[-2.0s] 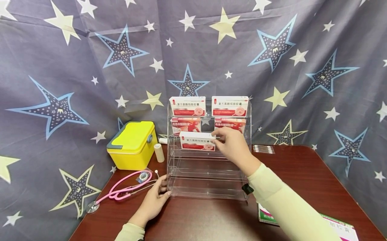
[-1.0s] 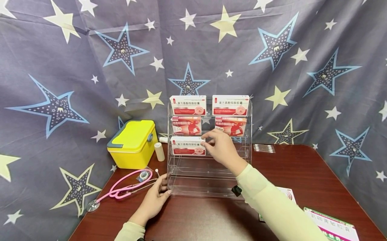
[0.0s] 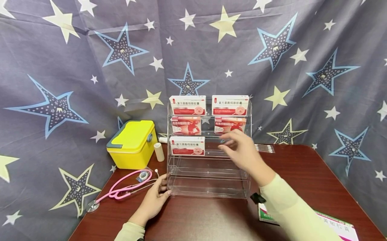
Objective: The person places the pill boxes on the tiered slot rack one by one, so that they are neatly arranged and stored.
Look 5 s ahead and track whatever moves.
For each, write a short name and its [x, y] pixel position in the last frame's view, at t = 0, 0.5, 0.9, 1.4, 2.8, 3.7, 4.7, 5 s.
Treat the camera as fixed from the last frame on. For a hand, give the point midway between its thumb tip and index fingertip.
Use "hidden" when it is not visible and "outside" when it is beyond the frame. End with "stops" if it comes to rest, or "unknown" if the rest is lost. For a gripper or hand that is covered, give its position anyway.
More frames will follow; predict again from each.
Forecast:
small white pill box with red rings: [284, 195] [284, 195] [284, 195] [284, 195] [279, 195] [282, 181] [237, 135] [230, 141]
right hand: [217, 142] [274, 162] [281, 183] [284, 190] [285, 194] [289, 181] [250, 135] [241, 138]

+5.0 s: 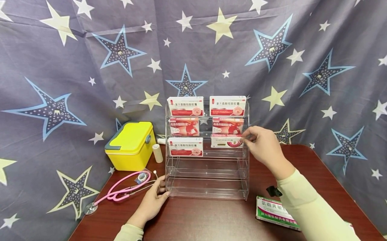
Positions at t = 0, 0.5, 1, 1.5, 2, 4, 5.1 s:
green, white and magenta pill box: [322, 223] [322, 223] [322, 223] [322, 223] [322, 223] [328, 223] [320, 204]
right hand: [238, 138] [235, 143] [235, 144] [235, 144] [236, 145] [327, 219] [327, 202]

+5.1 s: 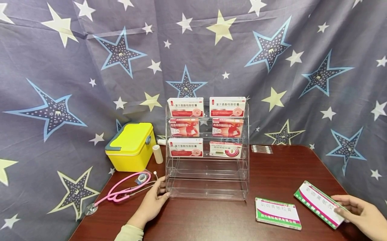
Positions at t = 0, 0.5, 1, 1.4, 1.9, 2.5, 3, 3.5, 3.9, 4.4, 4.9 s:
green, white and magenta pill box: [320, 204] [317, 200] [282, 163] [213, 158] [191, 161] [186, 167] stops
right hand: [327, 202] [327, 199] [291, 167] [221, 157] [199, 159] [193, 163] [195, 164] [196, 164] [226, 169] [276, 192] [283, 206]

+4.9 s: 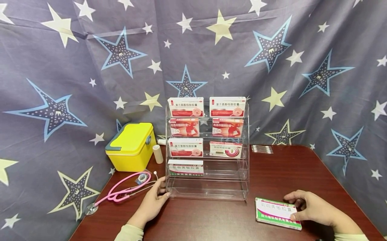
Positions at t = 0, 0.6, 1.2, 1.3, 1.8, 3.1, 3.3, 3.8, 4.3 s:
green, white and magenta pill box: [278, 214] [279, 213] [279, 210] [279, 210] [281, 205] [228, 156] [227, 161] [226, 169] hidden
right hand: [283, 206] [284, 210] [286, 204] [286, 203] [291, 196] [243, 156] [241, 160] [238, 165] unknown

